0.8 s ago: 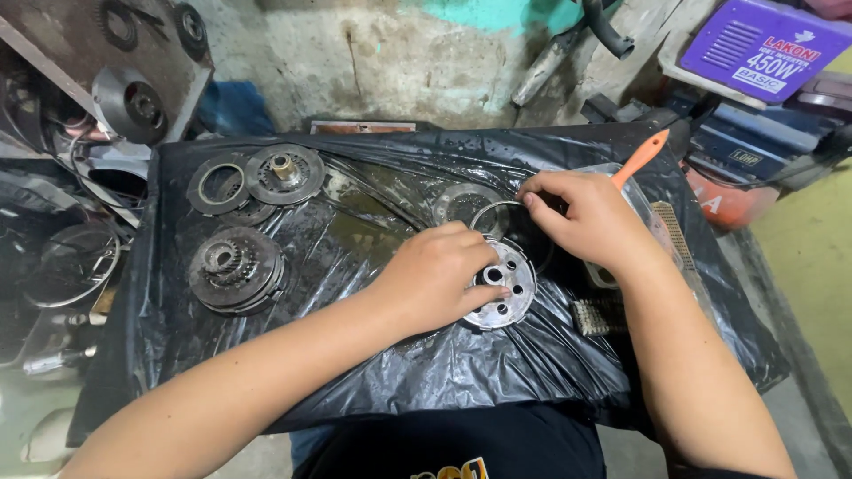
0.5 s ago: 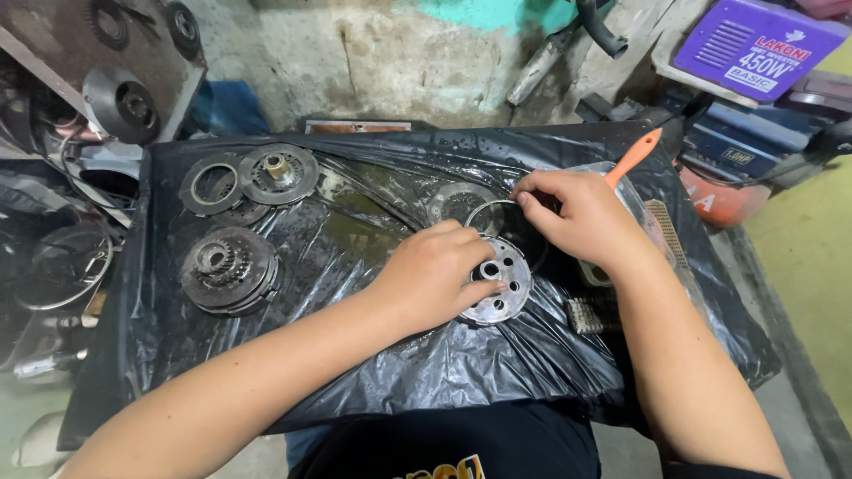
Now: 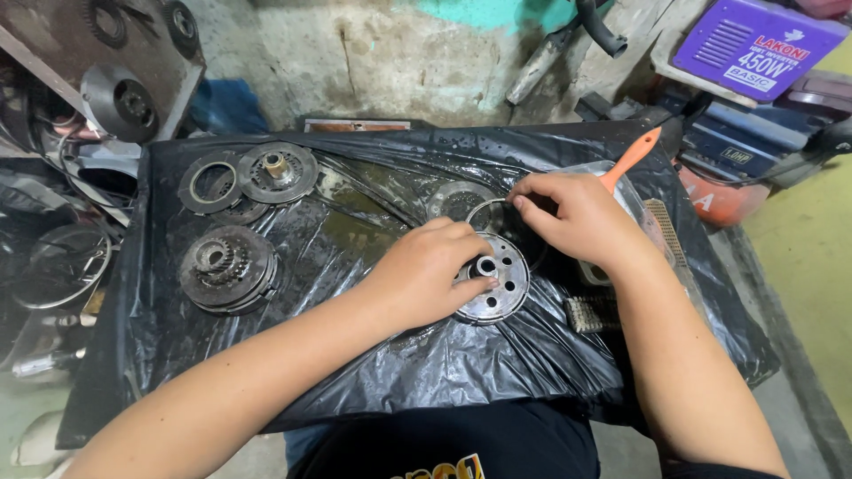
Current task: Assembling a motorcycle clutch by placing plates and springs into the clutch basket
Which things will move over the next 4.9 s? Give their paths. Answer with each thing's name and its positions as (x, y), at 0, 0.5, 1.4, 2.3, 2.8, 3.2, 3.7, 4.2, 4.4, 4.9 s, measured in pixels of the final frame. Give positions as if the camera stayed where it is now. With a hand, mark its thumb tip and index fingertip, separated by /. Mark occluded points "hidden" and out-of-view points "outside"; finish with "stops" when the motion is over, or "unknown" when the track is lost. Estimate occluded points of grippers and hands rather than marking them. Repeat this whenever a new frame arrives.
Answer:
silver perforated clutch drum with central shaft: (486, 278) (482, 277) (484, 278) (448, 259) (418, 254) (418, 255) (417, 258) (410, 265) stops
left hand: (488, 285)/(488, 256) (493, 335)/(495, 225) (492, 332)/(502, 226) (458, 318)/(466, 203) (436, 308)/(437, 198) (435, 312)/(437, 203) (434, 313)/(438, 207) (428, 272)/(421, 193) (342, 193)/(334, 146) (297, 199)/(288, 136)

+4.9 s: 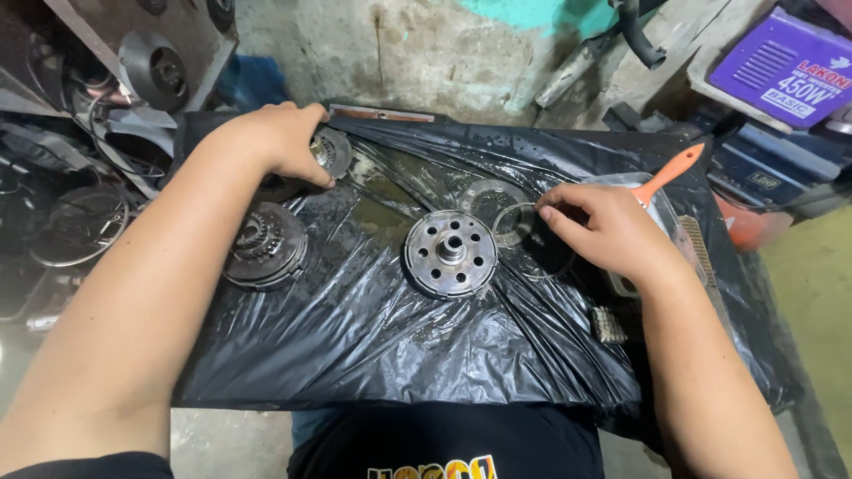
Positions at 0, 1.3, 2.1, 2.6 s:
gray clutch plate with inner teeth: (314, 153) (474, 221) (509, 215) (509, 207)
left hand: (329, 181)/(324, 117) (461, 284)/(502, 174) (480, 200)/(488, 193) (438, 184)/(455, 176)
right hand: (545, 212)/(539, 206) (529, 239)/(520, 220) (547, 202)/(546, 228) (547, 196)/(541, 223)

